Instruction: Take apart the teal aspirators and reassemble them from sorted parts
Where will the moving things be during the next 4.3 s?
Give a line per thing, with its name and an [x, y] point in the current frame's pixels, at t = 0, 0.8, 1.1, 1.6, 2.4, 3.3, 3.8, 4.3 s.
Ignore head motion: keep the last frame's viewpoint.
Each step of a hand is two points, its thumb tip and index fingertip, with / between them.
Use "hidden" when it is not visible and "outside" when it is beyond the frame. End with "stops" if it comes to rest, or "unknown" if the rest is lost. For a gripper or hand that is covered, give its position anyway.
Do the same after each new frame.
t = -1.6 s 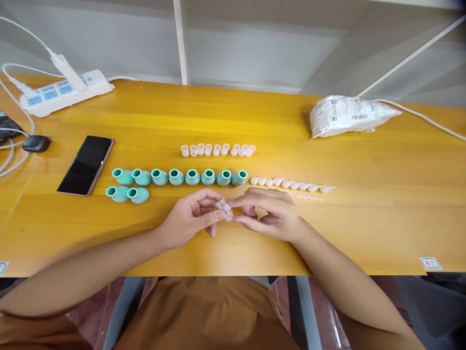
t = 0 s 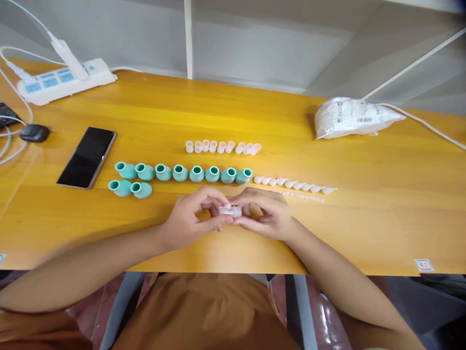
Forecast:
translucent pink aspirator chamber: [231, 211] [232, 214] [232, 214] [232, 214] [231, 214] [237, 202] [233, 209] [243, 201]
left hand: [234, 221]/[226, 208] [236, 226]/[227, 212] [235, 227]/[228, 212] [233, 226]/[229, 213] [233, 224]/[233, 210] [210, 210]/[224, 202] [210, 206]/[216, 208] [228, 206]/[228, 200]
right hand: [232, 223]/[229, 206] [233, 228]/[231, 212] [233, 228]/[232, 210] [233, 229]/[232, 209] [235, 229]/[239, 209] [231, 214]/[233, 205] [231, 219]/[236, 213] [239, 210]/[243, 201]

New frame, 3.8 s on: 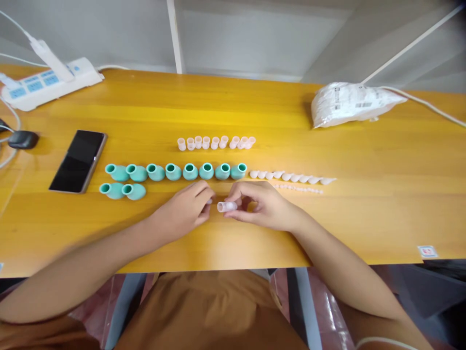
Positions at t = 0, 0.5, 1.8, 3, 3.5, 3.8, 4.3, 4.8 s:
translucent pink aspirator chamber: [227, 206] [236, 198] [233, 204] [232, 209] [228, 207] [222, 203] [220, 208] [224, 206]
white pointed nozzle tip: [210, 201] [215, 198] [219, 204] [218, 213] [215, 210] [210, 202] [212, 205] [213, 207]
left hand: [206, 205]/[211, 206] [221, 204]/[220, 197] [223, 210]/[218, 207] [223, 222]/[215, 220] [226, 218]/[220, 212] [220, 207]/[218, 204] [218, 209]/[226, 211] [214, 209]/[220, 210]
right hand: [225, 217]/[231, 210] [233, 208]/[236, 198] [233, 212]/[234, 208] [228, 229]/[229, 213] [220, 226]/[226, 214] [216, 224]/[217, 222] [249, 178]/[245, 181] [242, 179]/[237, 161]

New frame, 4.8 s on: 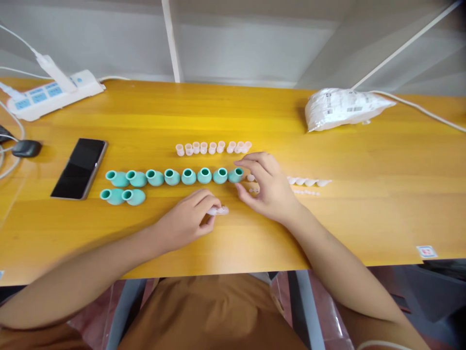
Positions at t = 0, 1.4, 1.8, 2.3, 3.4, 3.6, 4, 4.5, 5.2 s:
translucent pink aspirator chamber: [222, 210] [221, 204] [215, 195] [218, 198] [220, 194] [220, 195] [219, 197] stops
white pointed nozzle tip: [212, 211] [206, 206] [199, 199] [202, 197] [203, 195] [204, 197] [206, 196] [205, 199] [208, 200]
teal rubber bulb: [236, 175] [236, 182] [235, 189] [241, 200] [243, 194] [242, 197] [239, 198] stops
left hand: [212, 213]/[218, 213] [213, 210]/[210, 205] [208, 201]/[200, 199] [210, 202]/[206, 197] [212, 200]/[199, 202] [213, 202]/[199, 205] [212, 202]/[196, 204] [215, 206]/[203, 209] [212, 208]/[208, 217]
right hand: [239, 183]/[234, 165] [234, 184]/[239, 181] [234, 195]/[226, 185] [232, 205]/[231, 196] [232, 202]/[227, 186] [234, 203]/[228, 191] [232, 207]/[227, 189] [231, 208]/[224, 192] [229, 208]/[220, 192]

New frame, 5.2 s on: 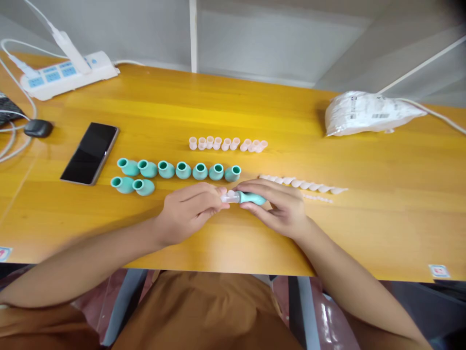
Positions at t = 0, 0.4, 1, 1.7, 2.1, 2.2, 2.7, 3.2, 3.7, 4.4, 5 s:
translucent pink aspirator chamber: [232, 196] [233, 199] [233, 198] [235, 201] [255, 184] [326, 135] [360, 126] [339, 135] [363, 141] [369, 144] [369, 144]
white pointed nozzle tip: [222, 196] [225, 202] [220, 198] [226, 201] [246, 185] [333, 121] [377, 121] [348, 129] [376, 134] [383, 138] [383, 138]
teal rubber bulb: [253, 198] [253, 200] [253, 200] [252, 204] [270, 188] [321, 153] [332, 136] [322, 145] [344, 149] [347, 152] [347, 152]
left hand: [226, 205]/[222, 214] [224, 211]/[228, 216] [231, 206]/[214, 207] [231, 212]/[214, 205] [226, 209]/[223, 200] [216, 207]/[224, 205] [215, 214]/[228, 213] [218, 213]/[229, 217] [220, 215]/[231, 218] [225, 217]/[232, 224] [226, 223]/[231, 230]
right hand: [242, 206]/[235, 189] [240, 208]/[234, 194] [237, 215]/[235, 192] [236, 215]/[232, 194] [254, 189]/[258, 172] [296, 156]/[302, 143] [317, 141]/[322, 138] [309, 147]/[324, 152] [329, 149]/[345, 153] [355, 159]/[361, 162] [264, 178]/[261, 179]

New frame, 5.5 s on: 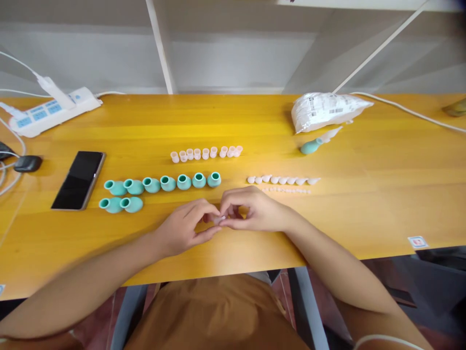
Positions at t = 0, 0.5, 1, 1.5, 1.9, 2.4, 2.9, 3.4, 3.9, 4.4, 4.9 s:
white pointed nozzle tip: [219, 219] [214, 218] [214, 213] [213, 207] [213, 206] [216, 207] [217, 209] [218, 210] [215, 206] [214, 209] [214, 210]
tiny pink valve: [245, 192] [245, 192] [245, 192] [244, 192] [239, 192] [223, 203] [220, 206] hidden hidden hidden hidden
left hand: [219, 227]/[218, 217] [211, 220]/[216, 219] [210, 216]/[220, 209] [212, 210]/[217, 205] [212, 211]/[217, 205] [218, 210]/[221, 204] [218, 211]/[222, 205] [219, 211]/[221, 205] [217, 209]/[219, 200] [219, 213]/[216, 207] [218, 215]/[214, 209]
right hand: [221, 223]/[223, 219] [228, 210]/[226, 209] [248, 192]/[248, 194] [249, 190]/[250, 194] [245, 191]/[241, 194] [228, 206]/[225, 203] [225, 213]/[220, 208] [224, 217]/[221, 210] [225, 211]/[218, 205] [225, 211]/[218, 207] [225, 213]/[219, 210]

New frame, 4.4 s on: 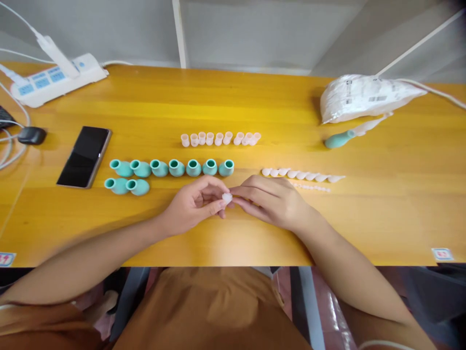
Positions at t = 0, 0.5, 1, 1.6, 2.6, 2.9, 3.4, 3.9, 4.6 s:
white pointed nozzle tip: [226, 198] [226, 200] [226, 200] [226, 204] [222, 213] [223, 212] [224, 210] [223, 210] hidden
translucent pink aspirator chamber: [255, 138] [255, 138] [255, 138] [255, 138] [255, 138] [255, 138] [255, 137] [261, 146] [235, 215]
left hand: [231, 203]/[227, 197] [229, 205]/[225, 198] [227, 209]/[225, 197] [223, 209]/[229, 204] [218, 213]/[223, 216] [221, 212]/[223, 214] [223, 210]/[228, 209] [223, 212]/[228, 206] [236, 221]/[232, 221]
right hand: [237, 202]/[229, 196] [236, 204]/[231, 200] [234, 206]/[231, 200] [313, 137]/[301, 144] [276, 159]/[268, 162] [273, 150]/[260, 144] [261, 145]/[249, 144] [260, 145]/[255, 145] [235, 223]/[237, 220]

